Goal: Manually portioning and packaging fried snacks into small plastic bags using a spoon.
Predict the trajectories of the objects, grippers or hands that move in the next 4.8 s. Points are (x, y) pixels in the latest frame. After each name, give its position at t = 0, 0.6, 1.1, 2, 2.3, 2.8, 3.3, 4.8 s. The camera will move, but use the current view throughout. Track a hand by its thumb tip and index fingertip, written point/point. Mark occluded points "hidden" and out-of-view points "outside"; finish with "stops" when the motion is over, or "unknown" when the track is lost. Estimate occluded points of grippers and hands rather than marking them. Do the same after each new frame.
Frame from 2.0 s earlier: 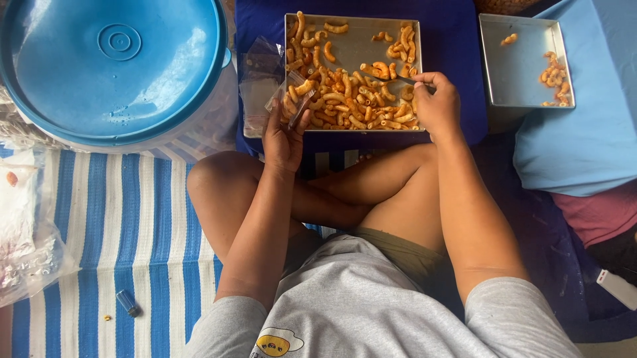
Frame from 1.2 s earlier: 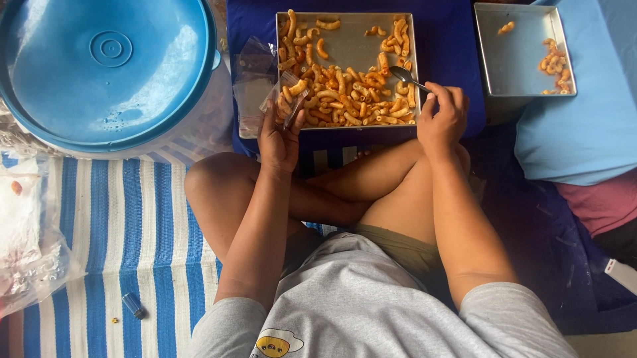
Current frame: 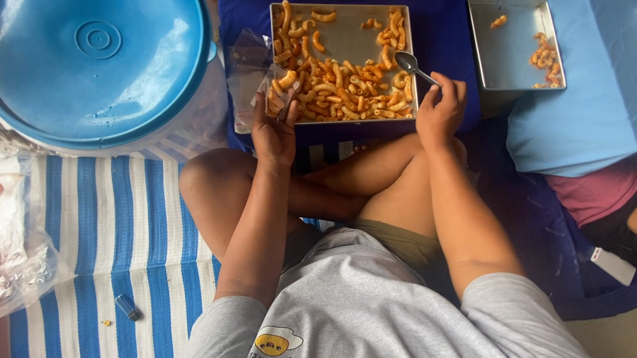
dark spoon: (417, 70) (389, 28) (351, 55) (349, 52) (326, 76) (320, 73) (390, 60) (407, 91)
small clear plastic bag of snacks: (281, 91) (278, 92) (280, 93) (293, 92) (298, 100) (293, 98) (291, 95) (292, 100)
left hand: (258, 96)/(267, 89) (255, 100)/(268, 90) (256, 99)/(269, 88) (268, 99)/(281, 90) (275, 98)/(290, 87) (269, 99)/(284, 88) (267, 100)/(278, 94) (267, 100)/(277, 96)
right hand: (434, 89)/(430, 77) (408, 41)/(401, 33) (375, 56)/(366, 56) (380, 48)/(368, 46) (354, 63)/(346, 66) (353, 60)/(341, 62) (414, 74)/(409, 65) (423, 105)/(422, 96)

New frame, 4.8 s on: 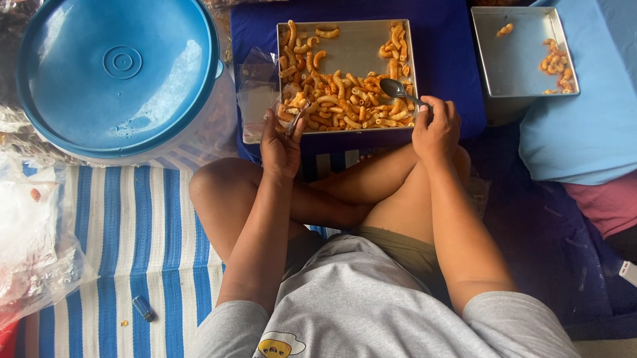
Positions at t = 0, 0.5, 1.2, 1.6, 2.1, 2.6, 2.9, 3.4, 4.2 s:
dark spoon: (406, 95) (405, 95) (404, 96) (404, 96) (372, 100) (362, 105) (368, 101) (369, 103) (345, 97)
small clear plastic bag of snacks: (293, 109) (293, 109) (293, 110) (289, 108) (286, 110) (284, 110) (283, 110) (283, 109) (270, 105)
left hand: (267, 111)/(278, 106) (267, 111)/(278, 106) (268, 111)/(277, 107) (265, 111)/(275, 107) (262, 113)/(272, 109) (261, 112)/(271, 108) (260, 112)/(270, 109) (260, 112)/(270, 108) (250, 112)/(253, 107)
right hand: (423, 109)/(421, 100) (422, 110)/(420, 101) (421, 111)/(419, 104) (421, 110)/(418, 104) (392, 111)/(388, 105) (383, 111)/(377, 106) (392, 109)/(385, 105) (377, 110)/(372, 106) (364, 106)/(360, 101)

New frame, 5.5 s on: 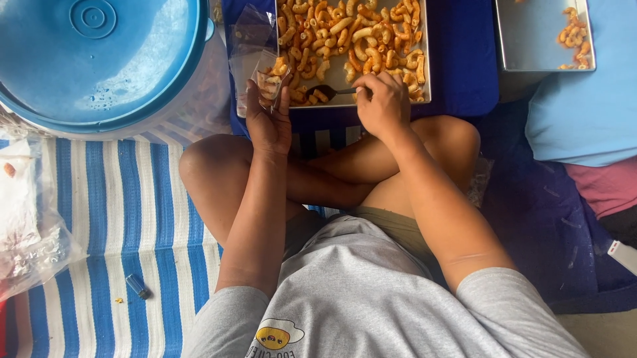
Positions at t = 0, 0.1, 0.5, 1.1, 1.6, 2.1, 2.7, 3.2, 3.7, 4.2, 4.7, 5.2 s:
dark spoon: (337, 92) (334, 94) (339, 87) (327, 63) (319, 68) (322, 71) (326, 69) (326, 66) (329, 68) (334, 73) (461, 59) (567, 47)
small clear plastic bag of snacks: (273, 81) (273, 81) (274, 84) (298, 88) (291, 85) (290, 87) (298, 88) (315, 98) (318, 98) (324, 98) (487, 57) (546, 40)
left hand: (248, 83)/(253, 77) (248, 83)/(254, 77) (251, 85)/(263, 79) (277, 87)/(292, 74) (273, 88)/(288, 76) (273, 87)/(290, 73) (278, 87)/(293, 72) (297, 90)/(307, 77) (300, 90)/(309, 77) (303, 92)/(312, 81) (307, 97)/(323, 89) (294, 99)/(306, 88)
right hand: (359, 90)/(356, 88) (353, 92)/(350, 91) (367, 81)/(359, 85) (354, 51)/(351, 55) (345, 61)/(335, 64) (353, 71)/(345, 68) (358, 74)/(353, 68) (325, 79)/(332, 89) (327, 82)/(335, 94) (339, 89)/(345, 102) (499, 51)/(496, 58) (549, 55)/(544, 51)

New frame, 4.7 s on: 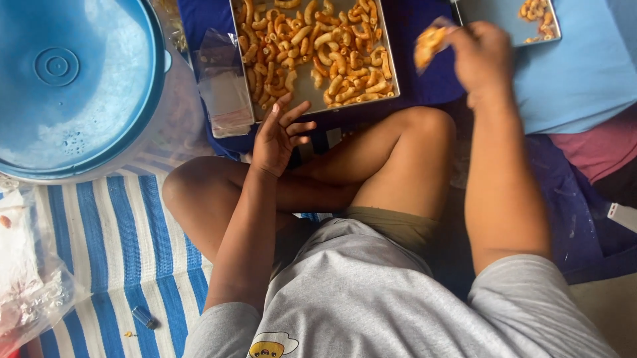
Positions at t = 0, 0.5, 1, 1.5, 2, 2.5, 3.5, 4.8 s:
dark spoon: (418, 45) (525, 15) (487, 46) (427, 49) (410, 74) (396, 74) (316, 110) (290, 158)
small clear plastic bag of snacks: (431, 44) (498, 13) (463, 42) stops
small empty clear plastic bag: hidden hidden hidden hidden hidden (217, 94) (307, 129) (301, 129)
left hand: (273, 107)/(289, 96) (259, 112)/(272, 99) (210, 109)/(198, 95) (244, 123)/(238, 105) (241, 108)/(234, 103) (223, 105)/(210, 92) (300, 154)/(295, 133) (303, 150)/(286, 129)
right hand: (451, 32)/(451, 39) (509, 26)/(504, 23) (473, 68)/(471, 66) (422, 60)/(428, 69) (410, 70)/(416, 83) (403, 73)/(409, 88) (308, 141)/(311, 141) (301, 160)/(301, 143)

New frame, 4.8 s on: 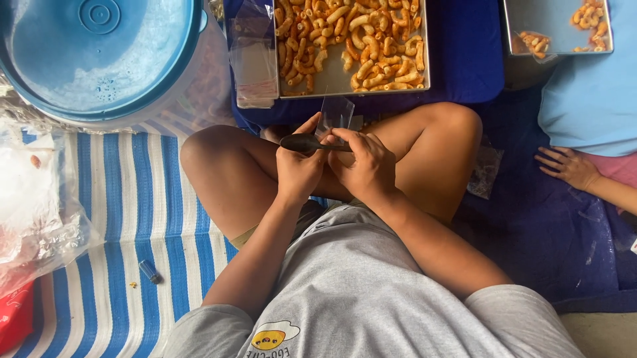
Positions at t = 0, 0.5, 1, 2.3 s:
dark spoon: (320, 145) (336, 142) (333, 150) (354, 135)
small empty clear plastic bag: (335, 116) (331, 138) (337, 136) (339, 158)
left hand: (333, 139)/(319, 114) (335, 148)/(326, 143) (337, 157)/(333, 142) (326, 148)/(319, 132)
right hand: (330, 149)/(333, 131) (344, 146)/(339, 147) (346, 147)/(344, 149) (347, 153)/(348, 152)

